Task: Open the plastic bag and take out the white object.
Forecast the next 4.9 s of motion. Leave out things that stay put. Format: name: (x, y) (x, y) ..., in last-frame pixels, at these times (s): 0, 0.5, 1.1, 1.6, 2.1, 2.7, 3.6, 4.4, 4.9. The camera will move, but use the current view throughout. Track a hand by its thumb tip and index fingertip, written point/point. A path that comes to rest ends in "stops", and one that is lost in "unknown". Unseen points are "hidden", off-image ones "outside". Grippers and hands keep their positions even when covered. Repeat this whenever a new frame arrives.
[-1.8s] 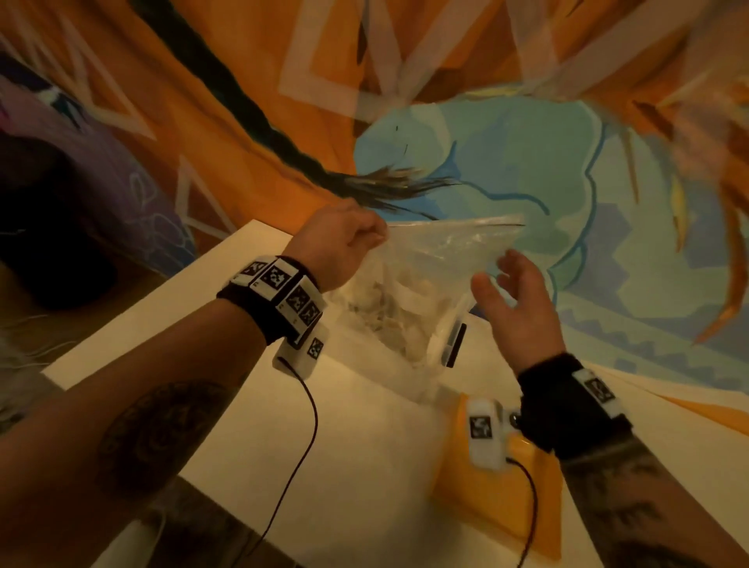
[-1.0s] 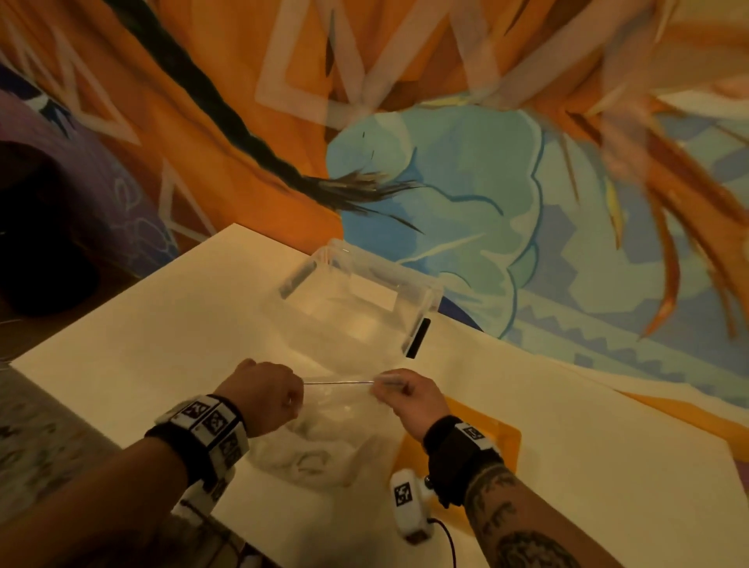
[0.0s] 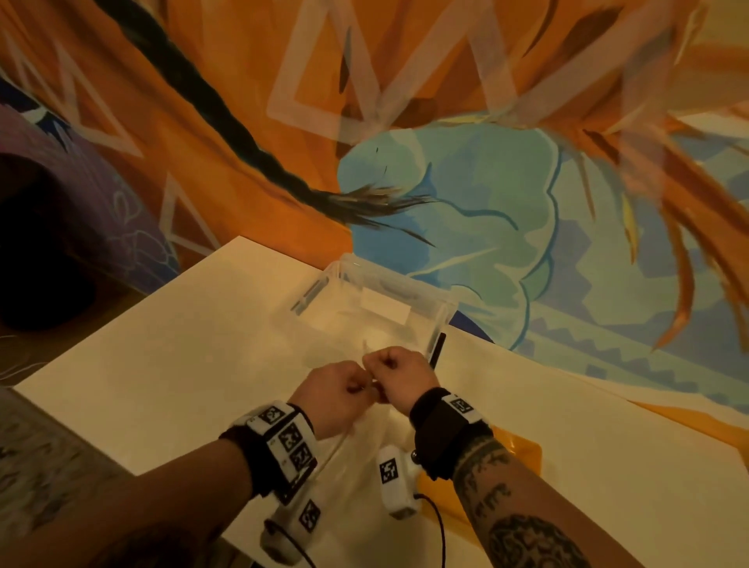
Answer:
clear zip bag of white pieces: (349, 459) (351, 441) (375, 446) (378, 448) (369, 447) (361, 453) (365, 458) (350, 428) (341, 436)
left hand: (373, 388)/(370, 395) (370, 357)/(370, 362) (379, 361)/(384, 367) (392, 363)/(389, 364) (374, 369)/(374, 370) (354, 380)/(355, 384) (362, 410)/(362, 414) (322, 371)/(335, 381) (321, 377)/(311, 399)
right hand: (364, 355)/(367, 366) (371, 345)/(374, 358) (396, 352)/(398, 365) (400, 374)/(396, 379) (385, 373)/(393, 388) (383, 379)/(385, 394) (374, 400)/(378, 411) (370, 370)/(385, 332) (401, 387)/(404, 391)

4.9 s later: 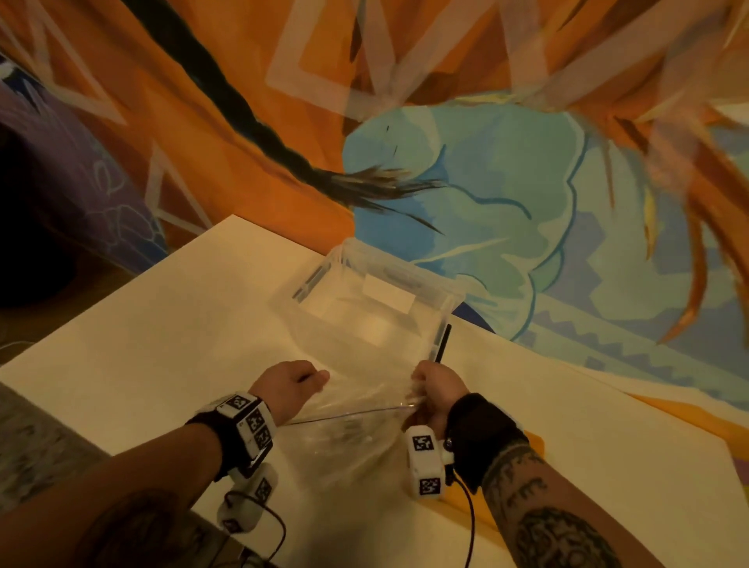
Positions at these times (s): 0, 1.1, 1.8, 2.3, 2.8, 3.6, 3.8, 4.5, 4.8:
clear zip bag of white pieces: (349, 431) (345, 419) (357, 430) (352, 444) (355, 457) (353, 425) (351, 423) (357, 441) (366, 440)
left hand: (327, 370)/(316, 392) (322, 359)/(329, 375) (330, 372)/(326, 390) (357, 388)/(347, 382) (353, 423)/(330, 425) (311, 388)/(311, 392) (315, 403)/(313, 388) (346, 468)/(347, 398) (355, 416)/(355, 403)
right hand: (410, 382)/(415, 386) (369, 398)/(379, 403) (419, 410)/(406, 415) (378, 403)/(376, 414) (378, 393)/(373, 395) (404, 377)/(392, 394) (385, 403)/(407, 377) (369, 474)/(376, 406) (394, 428)/(407, 392)

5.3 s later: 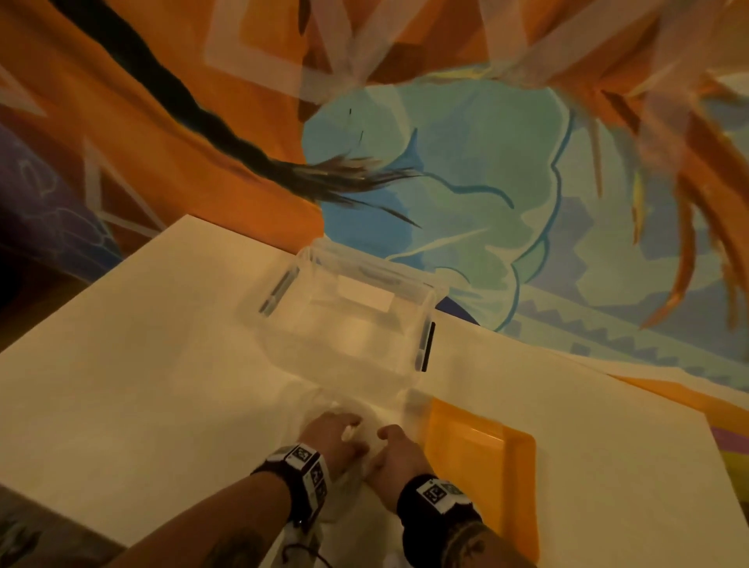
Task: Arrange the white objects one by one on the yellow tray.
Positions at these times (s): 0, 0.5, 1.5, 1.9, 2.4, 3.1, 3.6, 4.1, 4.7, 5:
clear zip bag of white pieces: (334, 451) (321, 439) stops
handful of white pieces: hidden (322, 405) (453, 449) (451, 465) (420, 444) (422, 438) (434, 448) (412, 444) (411, 456) (412, 436)
small white piece: hidden hidden hidden hidden hidden hidden (460, 442) (455, 428) (436, 416) (442, 417)
left hand: (365, 443)/(361, 424) (327, 391)/(328, 396) (474, 443)/(468, 430) (468, 459)/(465, 449) (431, 452)/(429, 442) (437, 445)/(430, 428) (462, 456)/(455, 458) (432, 453)/(423, 445) (426, 469)/(422, 452) (426, 453)/(419, 429)
right hand: (365, 469)/(374, 434) (356, 457)/(362, 417) (474, 444)/(478, 457) (464, 470)/(466, 469) (446, 424)/(449, 429) (459, 417)/(457, 414) (471, 435)/(469, 443) (446, 432)/(453, 439) (439, 423)/(440, 424) (457, 423)/(454, 422)

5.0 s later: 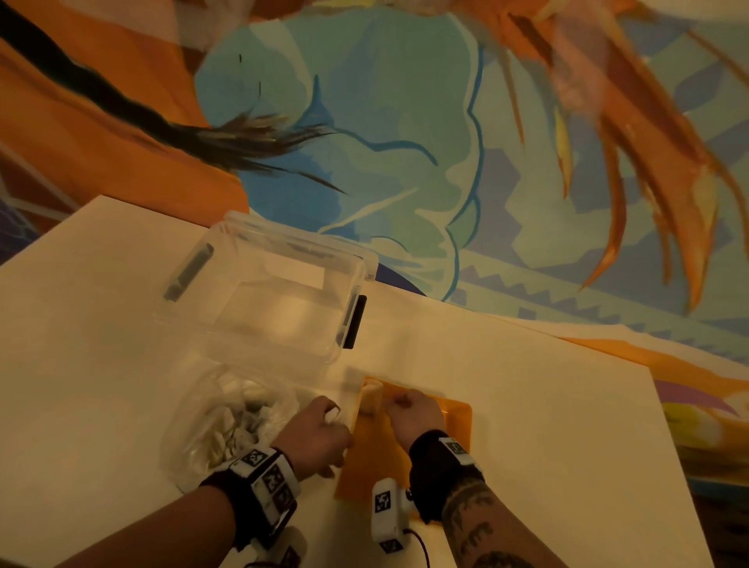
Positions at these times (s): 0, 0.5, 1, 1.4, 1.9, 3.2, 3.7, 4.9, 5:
handful of white pieces: (335, 417) (368, 433) (350, 436) (342, 425) (333, 416) (359, 414) (374, 429) (336, 423) (338, 427)
small white piece: hidden (391, 429) (409, 416) (378, 416) (381, 411) (372, 399) stops
small white piece: hidden hidden hidden hidden hidden (373, 426) (409, 438) (378, 423) (372, 417)
left hand: (348, 434)/(343, 409) (405, 456)/(395, 432) (376, 413)/(379, 424) (378, 432)/(370, 435) (359, 422)/(353, 412) (372, 457)/(371, 396) (408, 449)/(399, 437) (356, 431)/(347, 429) (358, 440)/(351, 432)
right hand: (387, 398)/(387, 397) (403, 416)/(401, 429) (432, 399)/(425, 417) (386, 421)/(388, 426) (383, 421)/(386, 421) (378, 446)/(376, 420) (422, 426)/(429, 437) (380, 427)/(384, 428) (374, 425)/(380, 426)

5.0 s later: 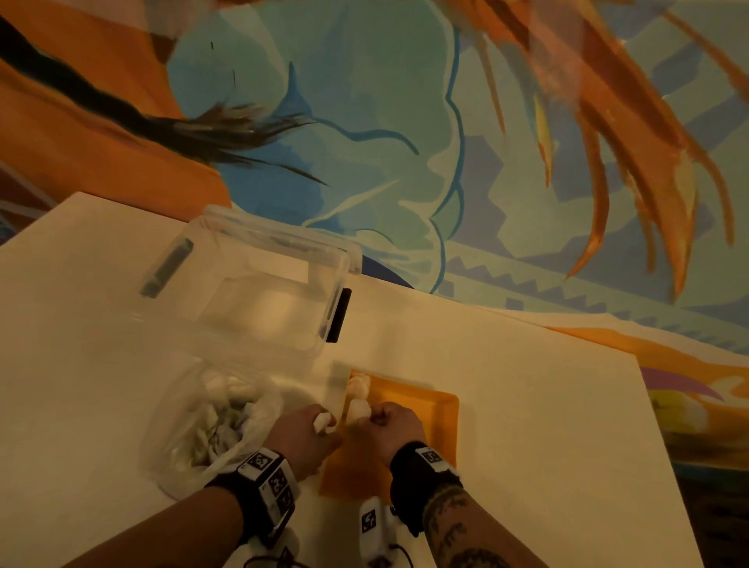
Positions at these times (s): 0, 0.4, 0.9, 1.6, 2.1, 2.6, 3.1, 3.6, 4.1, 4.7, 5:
small white piece: hidden hidden hidden (358, 415) (370, 427) (358, 421) (357, 411) stops
small white piece: hidden hidden hidden hidden hidden hidden hidden (329, 422) (370, 417) (380, 425) (355, 426)
left hand: (343, 434)/(336, 427) (342, 436)/(337, 430) (344, 435)/(325, 415) (366, 426)/(355, 436) (361, 442)/(355, 443) (345, 445)/(338, 418) (343, 444)/(341, 417) (345, 441)/(333, 401) (372, 432)/(370, 422) (338, 432)/(334, 410) (339, 451)/(340, 417)
right hand: (360, 419)/(366, 419) (357, 426)/(365, 428) (355, 409)/(363, 412) (368, 412)/(378, 424) (365, 441)/(371, 444) (356, 431)/(366, 433) (362, 422)/(366, 425) (375, 416)/(377, 417) (382, 413)/(388, 425) (379, 423)/(384, 429) (354, 430)/(359, 427)

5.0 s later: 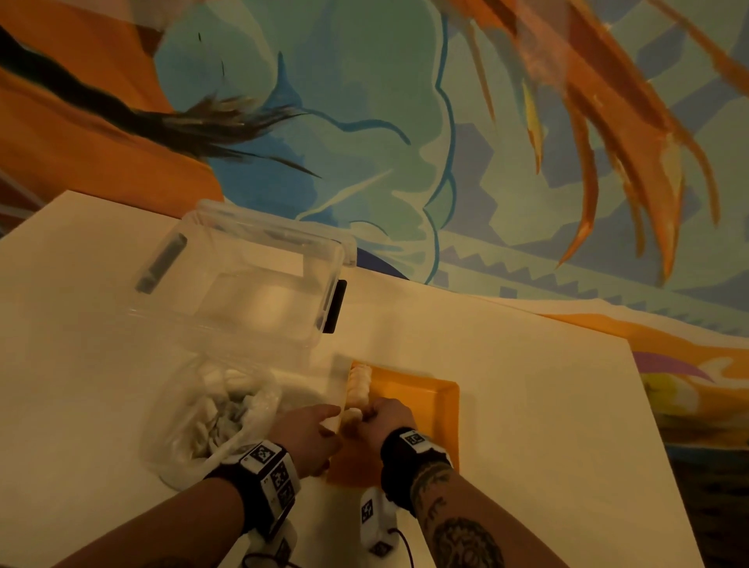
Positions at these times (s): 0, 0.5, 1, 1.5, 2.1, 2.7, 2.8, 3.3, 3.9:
handful of white pieces: hidden hidden hidden hidden (214, 410) (200, 378) (207, 379) (338, 395) (371, 414)
left hand: (339, 440)/(339, 406) (339, 440)/(340, 410) (337, 435)/(341, 409) (194, 410)/(225, 397) (216, 422)/(212, 415) (202, 360)/(217, 352) (217, 354)/(226, 358) (361, 408)/(353, 385) (384, 397)/(390, 382)
right hand: (353, 418)/(358, 416) (361, 414)/(367, 423) (333, 475)/(334, 484) (315, 495)/(330, 498) (328, 492)/(337, 495) (331, 483)/(344, 475) (332, 473)/(340, 460) (360, 383)/(353, 403) (429, 388)/(431, 402)

